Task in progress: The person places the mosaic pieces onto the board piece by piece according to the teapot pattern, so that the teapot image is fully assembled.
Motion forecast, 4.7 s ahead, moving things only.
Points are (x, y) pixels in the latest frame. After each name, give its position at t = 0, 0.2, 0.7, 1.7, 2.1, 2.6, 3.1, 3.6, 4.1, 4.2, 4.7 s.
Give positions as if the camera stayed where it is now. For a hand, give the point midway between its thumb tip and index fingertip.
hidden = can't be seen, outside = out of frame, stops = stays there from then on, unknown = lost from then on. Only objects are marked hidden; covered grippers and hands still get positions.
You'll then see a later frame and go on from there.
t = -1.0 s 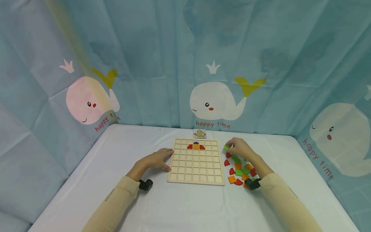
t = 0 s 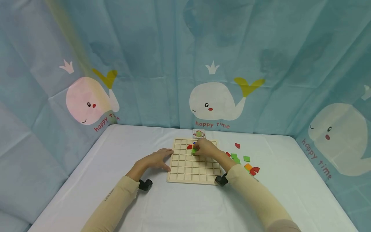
right hand: (191, 153) (188, 154) (185, 153) (198, 152) (210, 152) (227, 155) (231, 155) (232, 156) (231, 156) (232, 156) (230, 153)

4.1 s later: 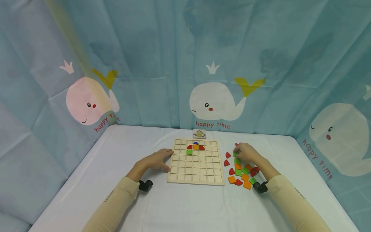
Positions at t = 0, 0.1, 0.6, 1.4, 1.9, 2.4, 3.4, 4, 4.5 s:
green square tile: (235, 155) (235, 155) (234, 152) (218, 148) (206, 148) (196, 151) stops
right hand: (232, 156) (232, 156) (230, 153) (213, 148) (201, 150) (193, 154) (197, 152) (212, 151) (225, 152)

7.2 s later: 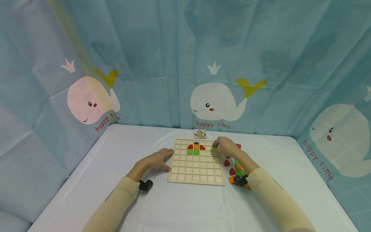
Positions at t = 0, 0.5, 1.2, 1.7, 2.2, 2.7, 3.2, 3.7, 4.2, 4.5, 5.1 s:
green square tile: (214, 149) (204, 151) stops
orange square tile: (238, 167) (238, 167) (238, 167) (238, 167) (238, 167) (240, 167) (241, 167) (241, 166) (241, 164) (241, 163) (231, 160)
right hand: (209, 150) (199, 154) (198, 154) (207, 149) (222, 157) (231, 168) (237, 171) (237, 170) (236, 168) (236, 169) (227, 163)

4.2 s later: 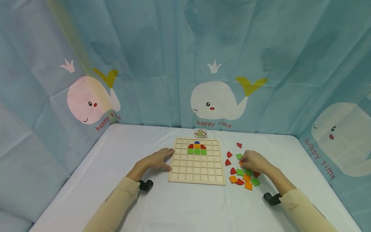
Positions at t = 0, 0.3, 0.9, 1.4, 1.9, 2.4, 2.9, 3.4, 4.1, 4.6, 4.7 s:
orange square tile: (242, 163) (242, 163) (232, 160) (214, 155) (201, 154) (191, 155) stops
right hand: (237, 167) (237, 168) (228, 163) (210, 157) (196, 156) (187, 158) (186, 159) (187, 158) (211, 154) (227, 156) (230, 157)

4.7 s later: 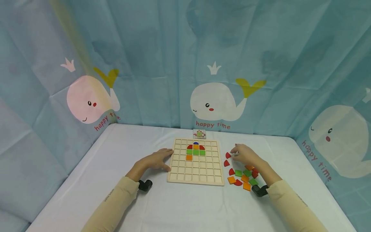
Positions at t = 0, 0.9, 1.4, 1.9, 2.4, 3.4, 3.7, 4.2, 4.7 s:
green square tile: hidden (238, 157) (237, 156) (222, 152) (205, 152) (196, 157) stops
right hand: (228, 158) (234, 160) (232, 159) (218, 153) (199, 155) (191, 160) (192, 160) (206, 161) (221, 174)

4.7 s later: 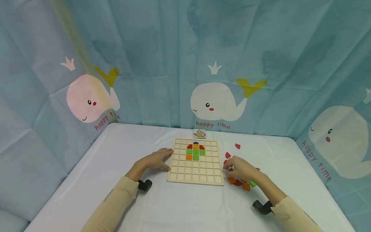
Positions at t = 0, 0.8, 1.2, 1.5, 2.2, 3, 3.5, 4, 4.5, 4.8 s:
orange square tile: (231, 180) (231, 180) (231, 180) (230, 178) (220, 164) (203, 157) stops
right hand: (221, 174) (229, 184) (227, 184) (227, 183) (215, 167) (199, 161) (198, 160) (209, 158) (226, 168) (231, 174)

